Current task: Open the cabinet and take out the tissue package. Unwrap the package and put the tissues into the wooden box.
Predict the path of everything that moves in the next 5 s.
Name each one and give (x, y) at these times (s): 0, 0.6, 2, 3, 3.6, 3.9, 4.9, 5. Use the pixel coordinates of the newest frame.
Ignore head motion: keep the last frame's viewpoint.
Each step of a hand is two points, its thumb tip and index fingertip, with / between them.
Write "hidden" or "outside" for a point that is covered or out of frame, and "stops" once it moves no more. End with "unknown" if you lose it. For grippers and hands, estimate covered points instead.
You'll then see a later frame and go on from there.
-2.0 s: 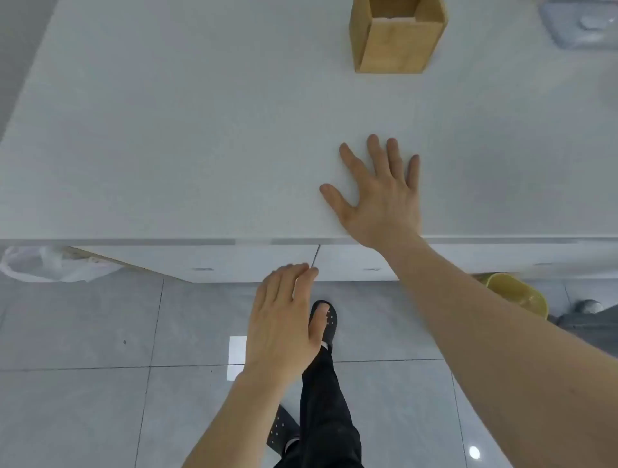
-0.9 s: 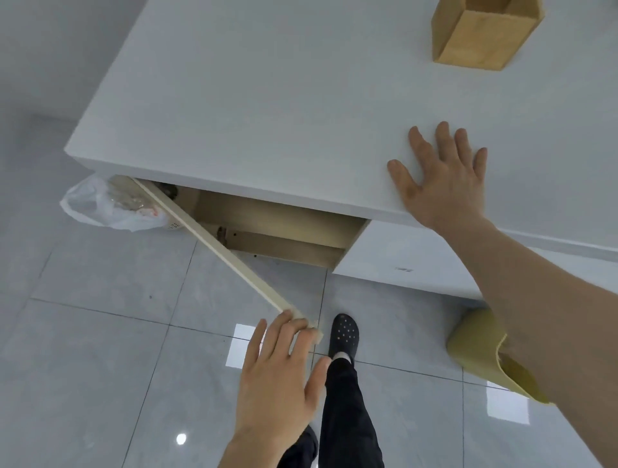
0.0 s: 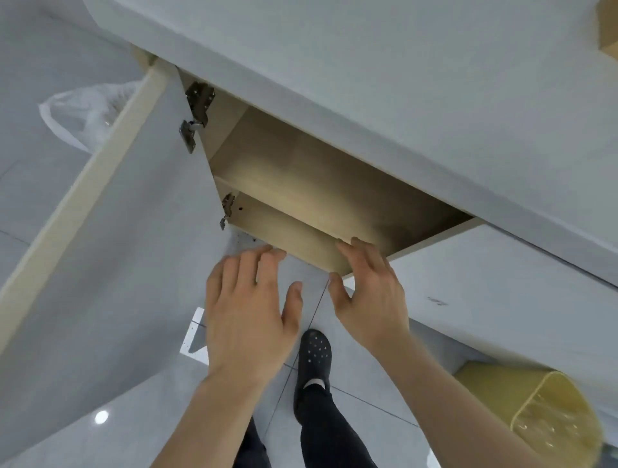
white cabinet door: (111, 265) (111, 265) (111, 265) (111, 265) (111, 265) outside (400, 51) hidden
clear plastic zip bag: hidden (400, 149) (377, 122) (313, 179) (251, 197) (117, 242) hidden hidden
white tissue stack: hidden hidden hidden (317, 175) (262, 230) (165, 300) outside outside
left hand: (292, 285)/(277, 260) (311, 182)/(303, 159) (342, 158)/(334, 131) (301, 167)/(304, 164) (247, 200)/(256, 195) outside (455, 198)/(435, 239) outside
right hand: (333, 275)/(339, 244) (340, 186)/(348, 169) (359, 127)/(360, 122) (315, 175)/(321, 157) (271, 206)/(267, 221) (227, 252)/(202, 269) outside outside

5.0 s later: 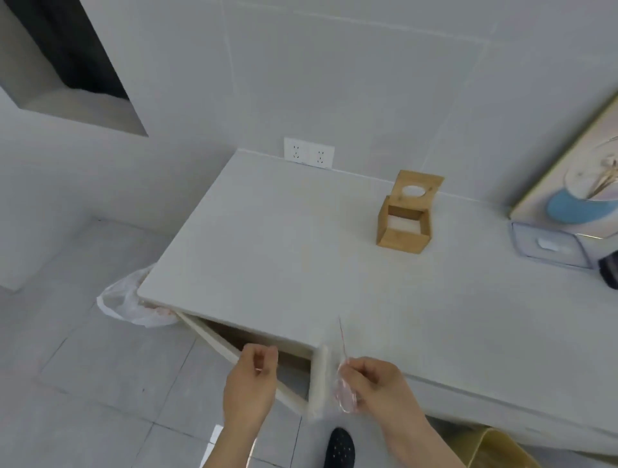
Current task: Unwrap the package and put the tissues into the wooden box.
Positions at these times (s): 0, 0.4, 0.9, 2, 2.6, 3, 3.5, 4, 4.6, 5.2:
white cabinet door: (230, 354) (263, 333) hidden hidden hidden hidden hidden hidden hidden hidden
clear plastic zip bag: (328, 378) (376, 326) (382, 299) (341, 255) (335, 234) (329, 235) (337, 227) (342, 228) (323, 263) (323, 263)
white tissue stack: (318, 381) (390, 328) (391, 290) (326, 238) (310, 216) (304, 215) (315, 204) (336, 211) (379, 230) (378, 241)
left hand: (271, 353)/(274, 365) (400, 293)/(399, 292) (394, 255)/(399, 261) (304, 222)/(312, 231) (298, 200)/(302, 215) (304, 215)/(302, 207) (319, 203)/(312, 191) (313, 208)/(314, 202) (300, 242)/(274, 239) (375, 229)/(376, 229)
right hand: (340, 384)/(339, 397) (392, 312)/(390, 323) (389, 271)/(395, 276) (373, 239)/(367, 241) (366, 203)/(354, 207) (350, 223)/(351, 221) (338, 219)/(337, 209) (360, 211)/(357, 215) (404, 229)/(399, 225) (399, 238)/(406, 235)

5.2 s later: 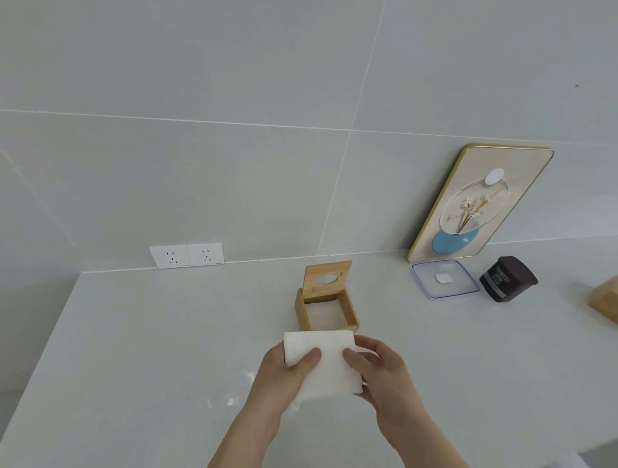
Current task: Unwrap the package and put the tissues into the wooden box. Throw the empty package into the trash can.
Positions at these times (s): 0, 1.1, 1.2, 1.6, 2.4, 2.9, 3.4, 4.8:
white tissue stack: (323, 364) (330, 312) (330, 312) (326, 313) (328, 315) stops
left hand: (315, 351)/(315, 346) (309, 317)/(312, 308) (308, 319)/(312, 308) (312, 322)/(312, 310) (315, 315)/(310, 299) (310, 318)/(308, 303) (305, 321)/(307, 310) (226, 365)/(222, 360)
right hand: (345, 353)/(350, 342) (349, 312)/(345, 303) (349, 312)/(344, 304) (346, 320)/(341, 308) (356, 319)/(346, 306) (355, 315)/(346, 308) (358, 315)/(348, 312) (272, 369)/(272, 373)

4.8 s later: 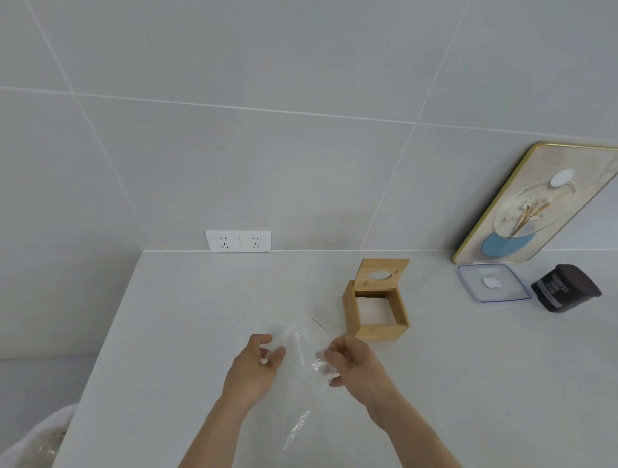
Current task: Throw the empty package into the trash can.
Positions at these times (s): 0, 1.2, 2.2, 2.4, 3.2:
clear plastic zip bag: (299, 376) (347, 319) (254, 342) (170, 353) outside
left hand: (282, 347)/(276, 342) (347, 316)/(344, 318) (243, 363)/(230, 327) (140, 384)/(117, 360) outside
right hand: (329, 355)/(329, 359) (383, 296)/(366, 310) (289, 342)/(298, 318) (204, 351)/(216, 327) outside

